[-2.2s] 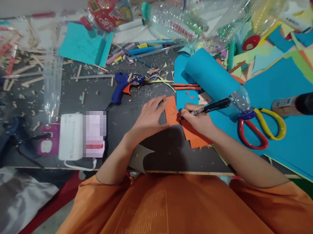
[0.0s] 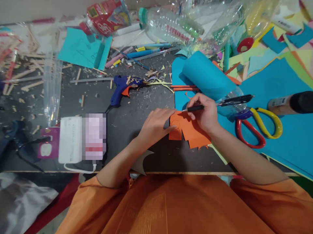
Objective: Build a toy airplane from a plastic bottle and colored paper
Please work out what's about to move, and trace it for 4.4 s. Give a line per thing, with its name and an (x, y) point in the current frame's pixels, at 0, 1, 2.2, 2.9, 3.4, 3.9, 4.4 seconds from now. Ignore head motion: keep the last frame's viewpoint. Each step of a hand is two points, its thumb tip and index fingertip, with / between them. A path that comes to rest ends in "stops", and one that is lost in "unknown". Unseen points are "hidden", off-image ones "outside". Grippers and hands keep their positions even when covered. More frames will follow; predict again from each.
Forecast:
black pen: (218, 105) (199, 114) (198, 116) (199, 112) (204, 108) (205, 108) (207, 107)
left hand: (180, 126)/(177, 111) (177, 125)/(170, 114) (179, 125)/(169, 107) (179, 125)/(169, 108) (179, 126)/(170, 111) stops
right hand: (198, 94)/(192, 108) (175, 116)/(184, 121) (173, 112)/(179, 117) (177, 114)/(187, 120) (181, 112)/(194, 116) (182, 110)/(194, 115) (184, 108)/(195, 115)

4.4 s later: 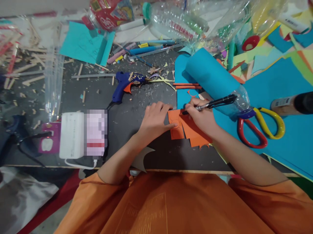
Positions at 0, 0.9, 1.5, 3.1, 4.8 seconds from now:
small orange paper piece with drawn propeller outline: (176, 124) (175, 125) (166, 104) (152, 102) (153, 107)
black pen: (209, 105) (217, 108) (155, 127) stops
scissors with red and yellow handles: (250, 113) (250, 113) (250, 113) outside hidden
left hand: (179, 123)/(172, 109) (173, 119)/(165, 117) (164, 101)/(154, 106) (165, 102)/(161, 113) (169, 112)/(169, 119)
right hand: (186, 106)/(197, 113) (193, 95)/(191, 106) (183, 107)/(185, 114) (288, 111)/(292, 123) unknown

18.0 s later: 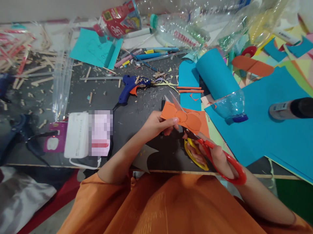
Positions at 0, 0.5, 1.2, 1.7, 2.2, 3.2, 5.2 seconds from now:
small orange paper piece with drawn propeller outline: (180, 118) (180, 118) (175, 120) (172, 121) (169, 121) (168, 108) (157, 109)
scissors with red and yellow handles: hidden (195, 135) (196, 134) (197, 135) (206, 136) (215, 123) (188, 131)
left hand: (184, 120)/(175, 130) (183, 119)/(172, 128) (174, 117)/(167, 127) (170, 116)/(166, 124) (169, 114)/(164, 123) (175, 113)/(168, 115) (171, 107)/(173, 123)

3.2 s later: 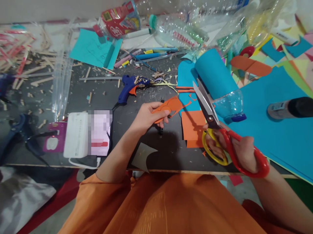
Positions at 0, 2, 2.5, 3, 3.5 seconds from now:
small orange paper piece with drawn propeller outline: (167, 108) (156, 109) (156, 109) (155, 103) (156, 101)
scissors with red and yellow handles: (214, 122) (186, 131) (187, 132) (189, 134) (190, 136)
left hand: (174, 113)/(167, 115) (170, 107)/(172, 122) (169, 108)/(172, 122) (169, 104)/(169, 121) (168, 103)/(165, 120)
right hand: (244, 134)/(205, 132) (199, 136)/(178, 137) unknown

